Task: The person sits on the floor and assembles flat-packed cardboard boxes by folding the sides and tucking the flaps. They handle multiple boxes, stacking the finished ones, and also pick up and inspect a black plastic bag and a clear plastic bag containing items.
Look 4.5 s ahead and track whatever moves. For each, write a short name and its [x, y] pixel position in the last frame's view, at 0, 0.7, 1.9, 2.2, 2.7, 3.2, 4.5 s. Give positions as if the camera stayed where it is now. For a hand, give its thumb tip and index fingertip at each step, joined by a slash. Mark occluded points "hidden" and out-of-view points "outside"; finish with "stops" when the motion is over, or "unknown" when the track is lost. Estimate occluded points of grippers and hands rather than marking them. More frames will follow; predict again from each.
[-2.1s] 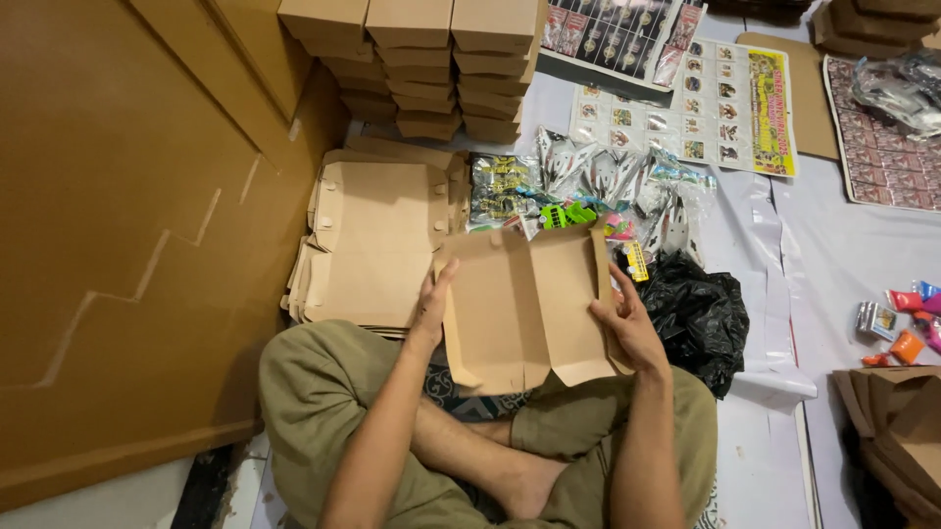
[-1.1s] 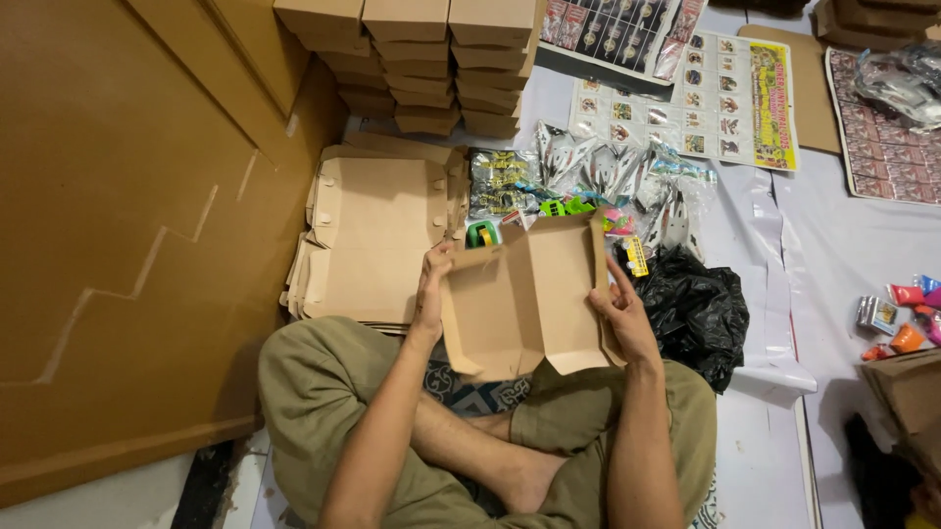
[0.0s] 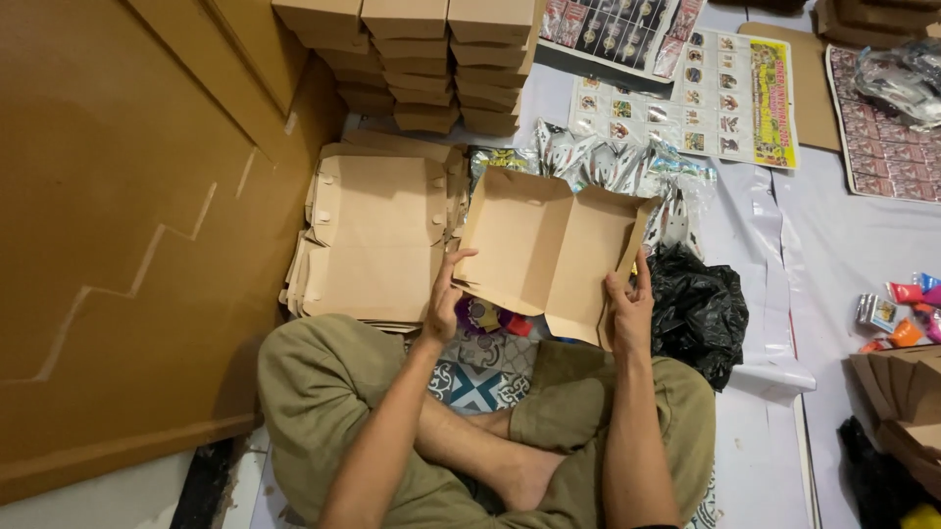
brown folding cardboard box: [556, 254] [530, 268] [516, 371] [510, 394] [516, 344] [520, 348] [517, 377]
left hand: [464, 290]/[478, 248] [472, 272]/[454, 250] [425, 256]/[462, 269] [498, 306]/[498, 261] [453, 254]/[455, 252] [472, 261]/[484, 257] [467, 264]/[474, 270]
right hand: [613, 275]/[644, 250] [569, 283]/[600, 260] [584, 318]/[576, 294] [551, 333]/[538, 315] [595, 276]/[583, 264] [578, 276]/[599, 259] [563, 281]/[567, 278]

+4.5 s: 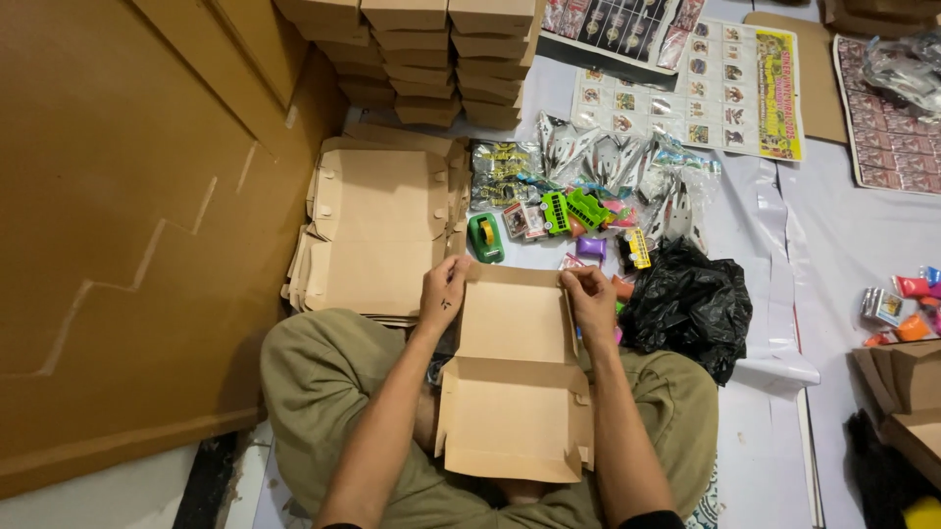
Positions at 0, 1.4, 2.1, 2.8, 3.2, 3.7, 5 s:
brown folding cardboard box: [516, 370] [518, 334] [519, 329] [521, 314] stops
left hand: [465, 257]/[473, 263] [462, 257]/[464, 250] [456, 254]/[463, 252] [445, 245]/[450, 255] [454, 249]/[456, 257] stops
right hand: [563, 274]/[567, 271] [611, 257]/[623, 244] [460, 245]/[461, 236] [462, 246]/[465, 246] [468, 250]/[469, 249] [468, 252]/[471, 248] [461, 259]/[463, 252]

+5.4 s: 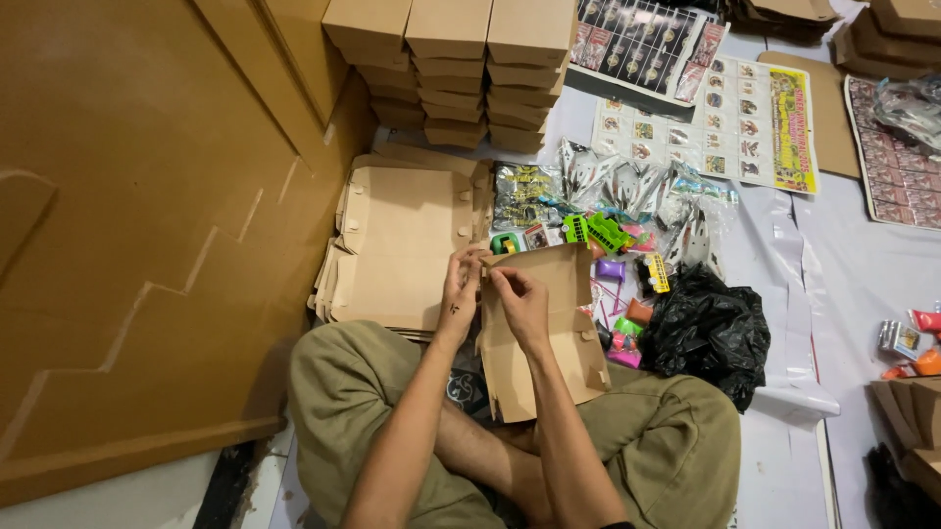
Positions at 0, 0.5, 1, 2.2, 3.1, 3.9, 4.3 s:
left hand: [478, 256]/[483, 250] [484, 262]/[497, 255] [488, 263]/[496, 258] [454, 255]/[474, 254] [519, 276]/[522, 262] [625, 272]/[625, 265] [615, 284]/[598, 259]
right hand: [494, 275]/[491, 273] [494, 275]/[494, 268] [500, 277]/[495, 266] [506, 289]/[504, 262] [603, 296]/[604, 279] [620, 290]/[623, 277] [618, 288]/[617, 280]

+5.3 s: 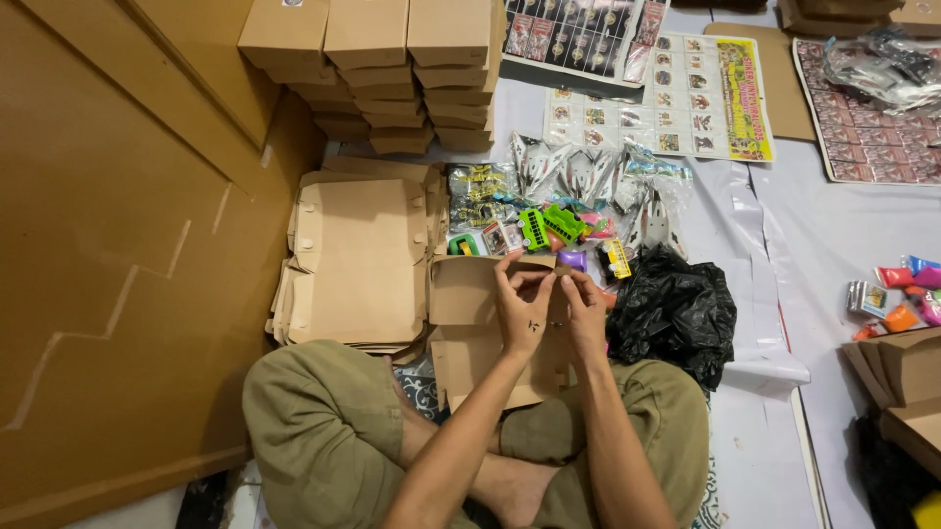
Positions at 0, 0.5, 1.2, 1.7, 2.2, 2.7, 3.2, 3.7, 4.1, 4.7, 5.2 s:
brown folding cardboard box: [496, 329] [496, 326] [466, 346] [381, 382] [368, 397] [366, 442] [361, 455] [369, 458] [395, 426] [419, 368] [465, 338]
small dark vape-like device: hidden hidden hidden hidden hidden hidden hidden outside outside outside [454, 304]
left hand: [553, 277]/[521, 254] [559, 278]/[524, 243] [526, 290]/[488, 262] [425, 333]/[409, 315] [409, 357]/[388, 330] outside outside outside outside outside [474, 297]/[470, 288]
right hand: [563, 278]/[562, 271] [570, 279]/[570, 275] [536, 291]/[538, 284] [447, 313]/[444, 306] [404, 345]/[398, 337] [379, 365]/[355, 358] [376, 389]/[353, 374] [384, 391]/[356, 377] [417, 354]/[406, 343] [470, 313]/[463, 287] [526, 301]/[533, 278]

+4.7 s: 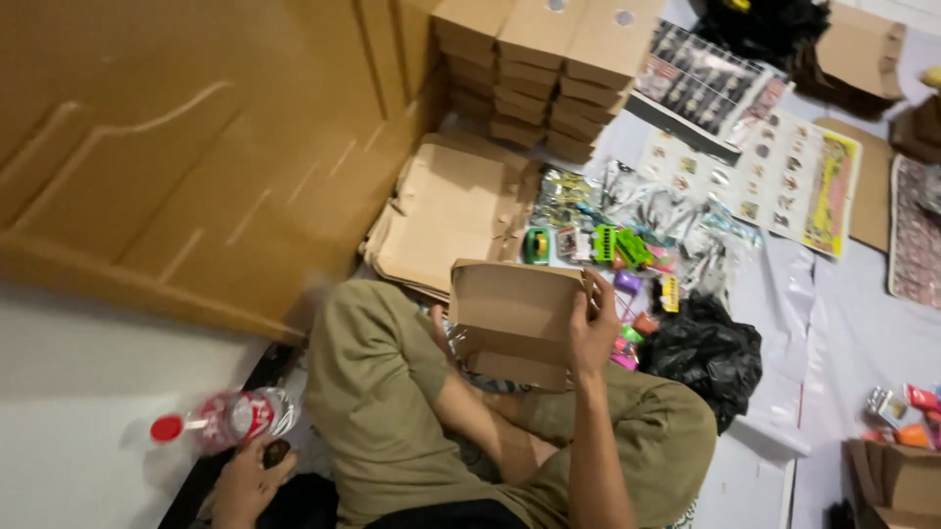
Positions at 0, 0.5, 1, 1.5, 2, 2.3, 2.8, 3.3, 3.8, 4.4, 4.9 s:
brown folding cardboard box: [515, 323] [552, 318] [555, 320] [541, 273] [538, 282] [543, 281] [539, 286] stops
small dark vape-like device: [275, 453] [581, 282] hidden hidden hidden hidden hidden hidden hidden hidden hidden
left hand: [301, 456]/[275, 442] [592, 284]/[588, 276] [636, 226]/[629, 214] [624, 290]/[611, 278] [600, 283]/[597, 285] [600, 284]/[597, 288] [605, 287]/[600, 286] [598, 286]/[594, 286] [596, 288]/[593, 287] stops
right hand: [579, 297]/[586, 272] [621, 310]/[637, 293] [624, 316]/[641, 302] [610, 292]/[625, 283] [614, 294]/[614, 289] [622, 294]/[616, 291] [616, 294]/[613, 292] [612, 295]/[612, 292] stops

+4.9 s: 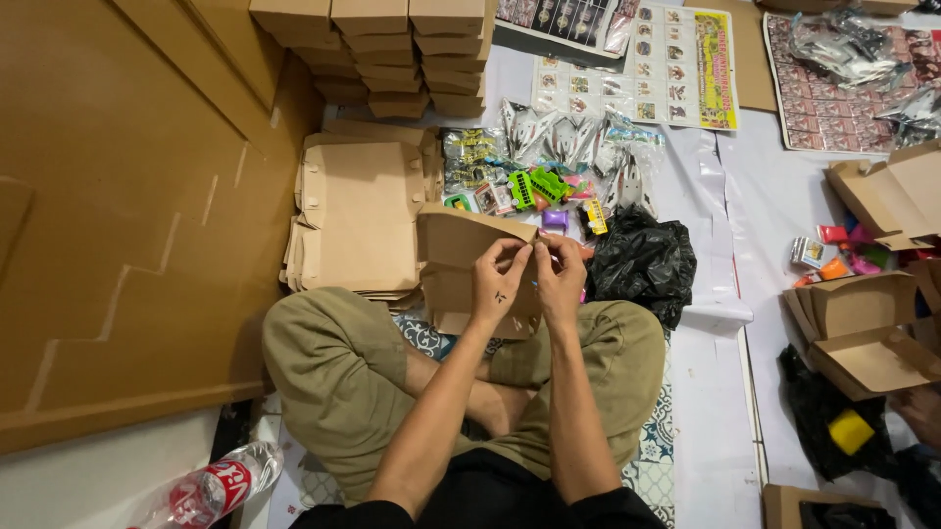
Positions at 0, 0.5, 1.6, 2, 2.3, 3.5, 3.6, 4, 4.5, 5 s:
brown folding cardboard box: [473, 270] [470, 272] [472, 267] [473, 264] [480, 261] [503, 276] [499, 275] [507, 278] [521, 276] [516, 278]
left hand: [528, 249]/[526, 248] [525, 246]/[527, 246] [526, 240]/[529, 239] [534, 242]/[531, 240] [544, 243]/[542, 234] [417, 202]/[434, 206] [412, 207]/[425, 213] [426, 213]/[430, 207] [467, 257]/[458, 229] [452, 242]/[448, 232]
right hand: [539, 244]/[540, 241] [537, 248]/[540, 242] [535, 248]/[537, 241] [531, 250]/[544, 238] [532, 255]/[559, 221] [560, 244]/[558, 241] [547, 253]/[550, 243] [567, 253]/[566, 241] [582, 256]/[582, 246] [575, 262]/[579, 248]

